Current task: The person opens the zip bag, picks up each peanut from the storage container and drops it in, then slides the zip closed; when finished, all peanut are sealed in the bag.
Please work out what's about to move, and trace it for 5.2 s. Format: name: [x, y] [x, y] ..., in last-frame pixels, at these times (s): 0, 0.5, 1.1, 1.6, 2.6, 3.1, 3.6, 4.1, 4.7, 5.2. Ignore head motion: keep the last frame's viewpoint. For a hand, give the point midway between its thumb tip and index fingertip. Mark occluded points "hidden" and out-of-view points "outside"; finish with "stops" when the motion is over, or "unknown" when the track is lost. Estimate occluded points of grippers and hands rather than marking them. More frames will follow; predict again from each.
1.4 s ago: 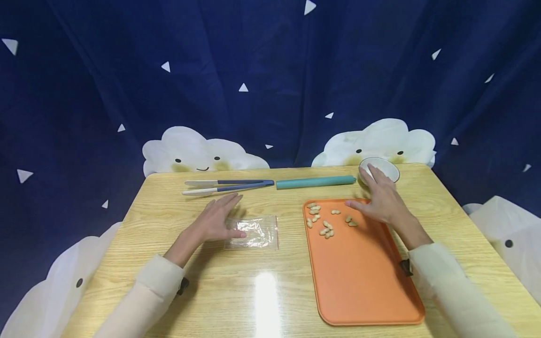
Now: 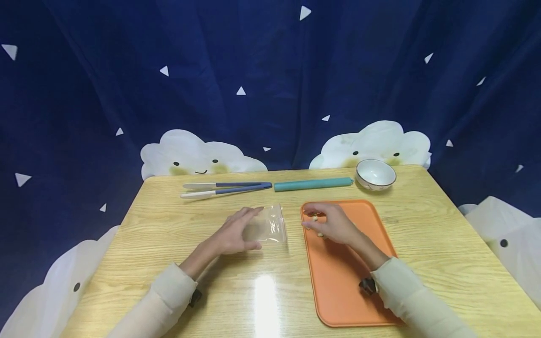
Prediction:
clear plastic zip bag: [264, 226] [269, 226] [271, 227] [272, 229] [275, 241] [275, 245] [276, 246] [278, 246] [279, 243] [280, 240]
left hand: [265, 226] [272, 227] [273, 229] [273, 230] [290, 227] [287, 232] [284, 231] [286, 230] [288, 241] [294, 241]
right hand: [304, 216] [295, 219] [292, 224] [291, 225] [294, 227] [292, 231] [297, 230] [295, 229] [294, 236] [296, 236]

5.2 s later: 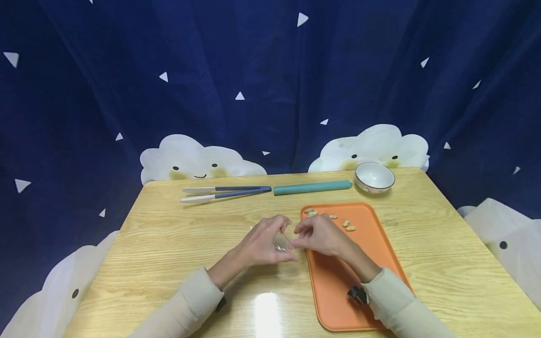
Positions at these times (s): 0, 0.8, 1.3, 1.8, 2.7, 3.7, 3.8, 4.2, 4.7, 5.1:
peanut in shell: hidden hidden [312, 213] [313, 213] [316, 212] [290, 221] [285, 224] hidden hidden hidden
left hand: [294, 244] [295, 236] [290, 230] stops
right hand: [295, 239] [298, 234] [319, 212] [317, 212] [321, 212] [295, 221] [292, 224] [291, 223] [312, 209] [314, 212]

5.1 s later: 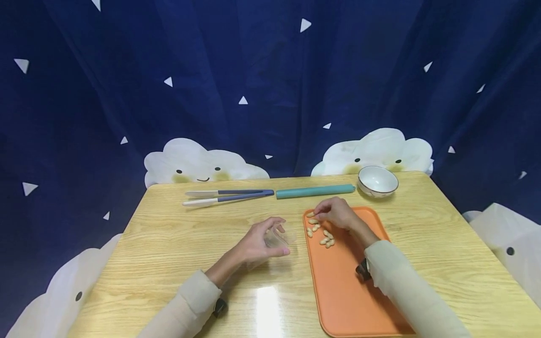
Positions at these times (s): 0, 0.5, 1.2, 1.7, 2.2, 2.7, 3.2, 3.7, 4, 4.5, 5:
peanut in shell: [313, 221] [313, 221] [314, 218] [302, 219] [286, 228] hidden hidden hidden hidden hidden hidden
right hand: [317, 216] [314, 221] [316, 218] [305, 219] [291, 229] [298, 221] [314, 210] [314, 212] stops

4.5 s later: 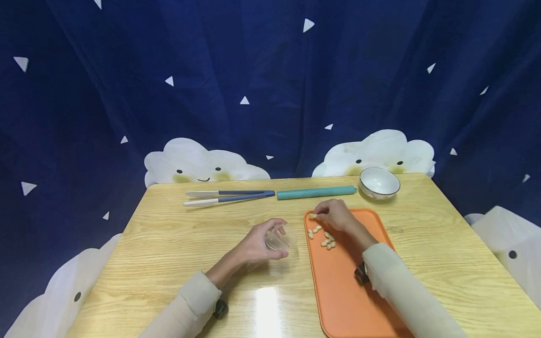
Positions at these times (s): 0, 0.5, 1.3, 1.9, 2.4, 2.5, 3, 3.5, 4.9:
peanut in shell: [314, 216] [313, 217] [289, 231] hidden hidden hidden hidden hidden hidden
right hand: [317, 215] [316, 217] [294, 230] [312, 219] [319, 223] [319, 225] [320, 226] [319, 219] [303, 224]

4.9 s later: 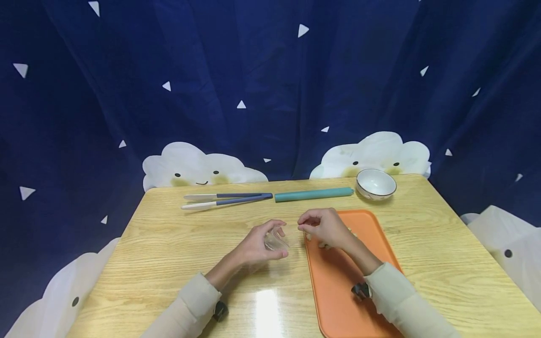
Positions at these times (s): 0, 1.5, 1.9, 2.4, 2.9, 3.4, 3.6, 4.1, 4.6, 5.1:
peanut in shell: [309, 236] [309, 235] [308, 226] [291, 232] hidden hidden hidden hidden hidden hidden
peanut in shell: [327, 237] [327, 237] [327, 237] [327, 237] [327, 237] [327, 237] [327, 237] [326, 236] [320, 228] [292, 228]
right hand: [300, 226] [310, 234] [310, 225] [295, 232] [306, 230] [327, 229] [331, 234] [331, 237] [324, 228] [296, 228]

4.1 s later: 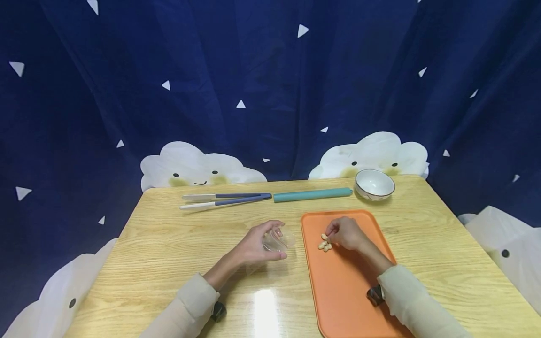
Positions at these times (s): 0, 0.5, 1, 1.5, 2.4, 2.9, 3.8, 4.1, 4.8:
peanut in shell: [325, 237] [320, 229] [291, 228] hidden hidden hidden hidden hidden hidden
small peanut in shell: hidden hidden hidden [334, 224] [334, 224] [334, 223] [307, 224] [292, 229] hidden
right hand: [330, 237] [323, 229] [295, 229] [289, 234] [331, 216] [335, 223] [309, 224] [295, 229] [302, 230]

